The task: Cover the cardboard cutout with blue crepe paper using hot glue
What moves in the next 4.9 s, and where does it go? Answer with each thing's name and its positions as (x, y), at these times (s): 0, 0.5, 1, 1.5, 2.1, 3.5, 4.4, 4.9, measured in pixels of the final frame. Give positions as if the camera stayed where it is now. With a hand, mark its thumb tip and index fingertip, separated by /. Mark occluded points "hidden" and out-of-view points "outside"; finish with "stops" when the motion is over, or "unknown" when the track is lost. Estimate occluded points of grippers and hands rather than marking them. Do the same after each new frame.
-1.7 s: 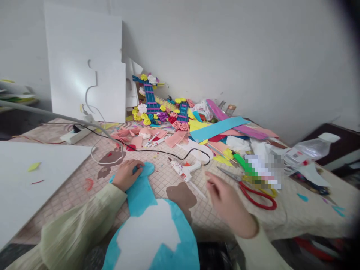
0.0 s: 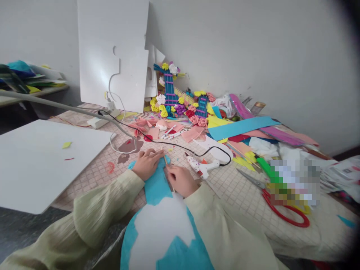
thin wooden stick: (169, 173) (168, 171) (166, 175) (166, 173) (164, 178) (158, 179) (153, 180) (149, 179)
left hand: (157, 161)/(165, 155) (157, 160)/(165, 154) (158, 161)/(163, 154) (159, 160)/(164, 155) (158, 160)/(161, 156) (157, 160)/(158, 154) unknown
right hand: (169, 172)/(164, 168) (168, 173)/(165, 172) (164, 174)/(160, 171) (166, 173)/(160, 167) (161, 176)/(164, 156) (154, 179)/(158, 155) (148, 180)/(153, 152) (140, 181)/(153, 147)

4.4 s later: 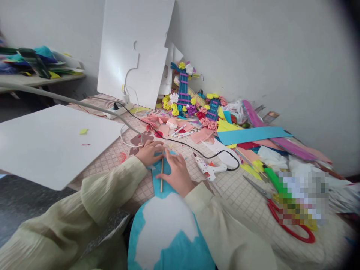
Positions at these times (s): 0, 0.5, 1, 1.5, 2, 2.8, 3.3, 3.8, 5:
cardboard cutout covered in blue crepe paper: (167, 210) (167, 209) (167, 210) (166, 210) (165, 211) (169, 208) (167, 208) (166, 205) (204, 173)
thin wooden stick: (162, 174) (158, 173) (157, 172) (163, 169) (162, 167) (214, 193) (256, 197) hidden (258, 199)
white hot glue gun: (209, 168) (209, 168) (209, 168) (209, 168) (209, 168) (209, 168) (209, 168) (209, 168) (279, 141)
right hand: (157, 173)/(165, 147) (149, 174)/(164, 143) (148, 173)/(161, 147) (164, 177)/(168, 182) (163, 176)/(164, 174) (218, 198)/(208, 186) (258, 209)/(255, 204) (238, 185)/(228, 179) (256, 145)/(254, 140)

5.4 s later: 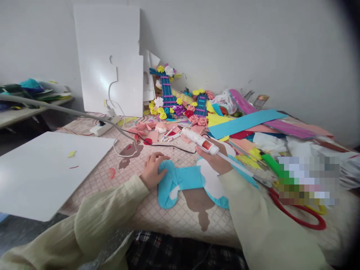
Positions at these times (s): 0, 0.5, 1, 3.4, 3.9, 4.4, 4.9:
white hot glue gun: (202, 143) (211, 143) (208, 147) hidden hidden (197, 160) (201, 152)
left hand: (164, 169)/(169, 159) (161, 165)/(170, 167) (167, 163)/(171, 164) (169, 160)/(173, 154) (169, 160)/(173, 154) (169, 160)/(173, 154) (171, 154)/(172, 153)
right hand: (196, 148)/(198, 147) (202, 148)/(203, 147) (201, 154)/(200, 152) unknown

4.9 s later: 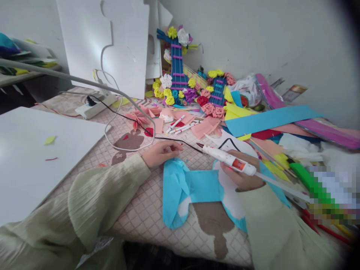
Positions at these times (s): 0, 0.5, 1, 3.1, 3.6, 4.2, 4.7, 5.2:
cardboard cutout covered in blue crepe paper: (208, 187) (208, 187) (208, 187) (208, 187) (209, 186) (210, 187) (215, 186) (218, 188)
thin wooden stick: hidden hidden hidden hidden hidden hidden (283, 181) (251, 179)
white hot glue gun: (229, 160) (225, 155) (228, 157) hidden (207, 152) (203, 155) stops
left hand: (180, 153)/(181, 152) (182, 160)/(180, 157) (179, 165)/(179, 159) (176, 170)/(175, 169) stops
right hand: (224, 162)/(223, 164) (220, 157)/(219, 157) (221, 159)/(221, 157) unknown

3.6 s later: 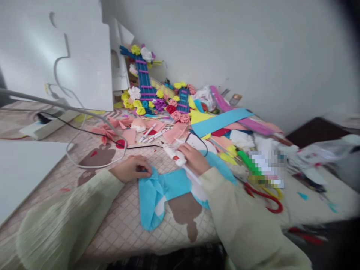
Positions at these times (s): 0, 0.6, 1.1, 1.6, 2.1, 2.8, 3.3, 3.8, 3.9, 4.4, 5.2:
thin wooden stick: hidden hidden (232, 166) (210, 170) (182, 174) (180, 174) (179, 175) (179, 181) (179, 182) (177, 183) (176, 185)
right hand: (180, 159)/(175, 152) (196, 153)/(191, 148) (218, 154)/(227, 159) unknown

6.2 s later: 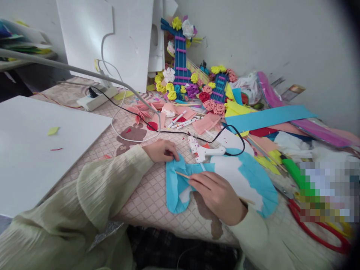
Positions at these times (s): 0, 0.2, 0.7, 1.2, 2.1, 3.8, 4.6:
thin wooden stick: (214, 187) (220, 185) (208, 170) (204, 176) (222, 181) hidden hidden
left hand: (172, 158)/(178, 162) (172, 159)/(178, 161) (177, 153)/(178, 151) (177, 156)/(177, 153) (177, 158)/(178, 154) (180, 151)/(177, 157) (180, 153)/(175, 156)
right hand: (196, 186)/(188, 184) (205, 182)/(194, 180) (194, 165)/(186, 165) (190, 172)/(184, 172) (223, 183)/(208, 181) (331, 174)/(316, 168) (341, 181)/(330, 170)

